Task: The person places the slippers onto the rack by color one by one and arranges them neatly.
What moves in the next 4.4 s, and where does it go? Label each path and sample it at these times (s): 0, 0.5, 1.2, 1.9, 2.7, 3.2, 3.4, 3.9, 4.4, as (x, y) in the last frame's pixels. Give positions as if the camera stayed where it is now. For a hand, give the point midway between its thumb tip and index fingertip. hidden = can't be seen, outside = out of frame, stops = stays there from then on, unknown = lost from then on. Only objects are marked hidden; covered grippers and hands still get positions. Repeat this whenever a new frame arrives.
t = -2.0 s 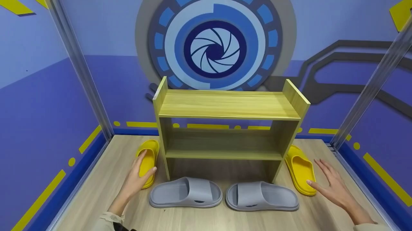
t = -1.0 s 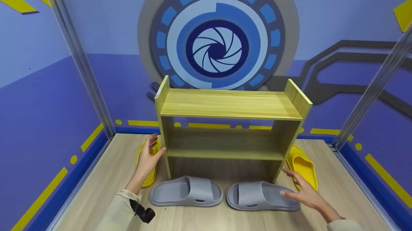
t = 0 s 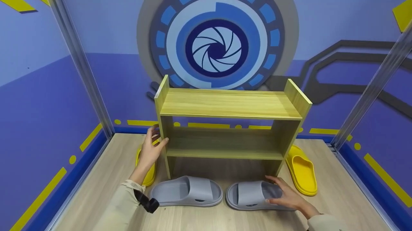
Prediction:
gray slipper: (263, 196) (263, 196) (263, 197) (264, 198) (266, 196) (269, 192) (269, 190) (271, 185) (276, 174)
right hand: (268, 189) (264, 193) (266, 196) (265, 197) (269, 193) (271, 189) (271, 187) (274, 181) (279, 172)

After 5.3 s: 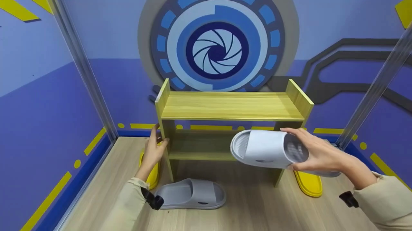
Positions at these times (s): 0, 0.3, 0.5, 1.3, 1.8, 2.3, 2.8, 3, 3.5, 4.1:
gray slipper: (283, 151) (285, 141) (287, 134) (276, 113) (269, 109) (268, 109) (266, 111) (264, 109) (259, 104) (257, 100)
right hand: (288, 150) (290, 140) (292, 132) (280, 107) (273, 103) (273, 103) (271, 104) (268, 103) (262, 98) (260, 95)

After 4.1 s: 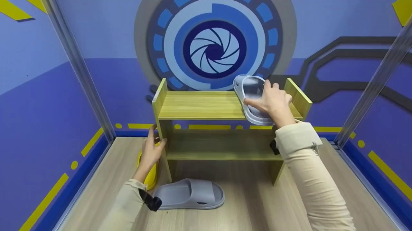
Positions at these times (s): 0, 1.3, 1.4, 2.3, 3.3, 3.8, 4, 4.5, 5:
right hand: (258, 94) (299, 85) (307, 88) (293, 137) stops

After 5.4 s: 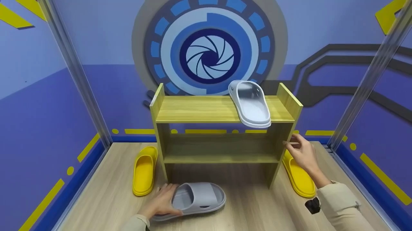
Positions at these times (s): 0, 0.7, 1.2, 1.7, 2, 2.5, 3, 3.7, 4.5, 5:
gray slipper: (189, 200) (197, 188) (201, 178) (203, 162) (201, 150) (196, 132) (193, 122) (194, 113) (193, 112) (197, 114)
left hand: (183, 200) (191, 188) (194, 178) (194, 162) (192, 150) (187, 133) (186, 127) (192, 117) (186, 120) (185, 129)

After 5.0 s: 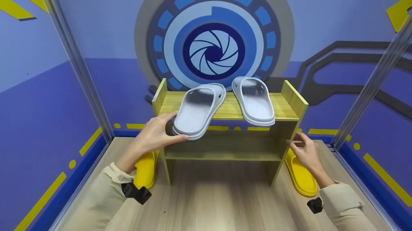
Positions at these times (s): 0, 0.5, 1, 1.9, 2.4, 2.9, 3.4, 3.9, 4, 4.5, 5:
gray slipper: (200, 110) (206, 107) (208, 102) stops
left hand: (187, 126) (201, 122) (205, 117) (149, 133) (143, 162) (144, 182) (146, 184) (146, 181) stops

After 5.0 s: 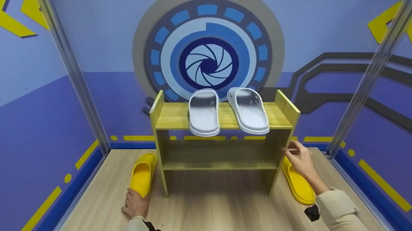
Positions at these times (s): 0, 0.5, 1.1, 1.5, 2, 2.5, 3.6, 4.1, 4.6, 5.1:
yellow slipper: (142, 176) (144, 176) (140, 175) (136, 176) (131, 178) (128, 182) (149, 193) (168, 192) (184, 185) (186, 171)
left hand: (141, 193) (143, 193) (137, 187) (130, 187) (123, 187) (116, 188) (131, 193) (146, 190) (162, 185) (166, 176)

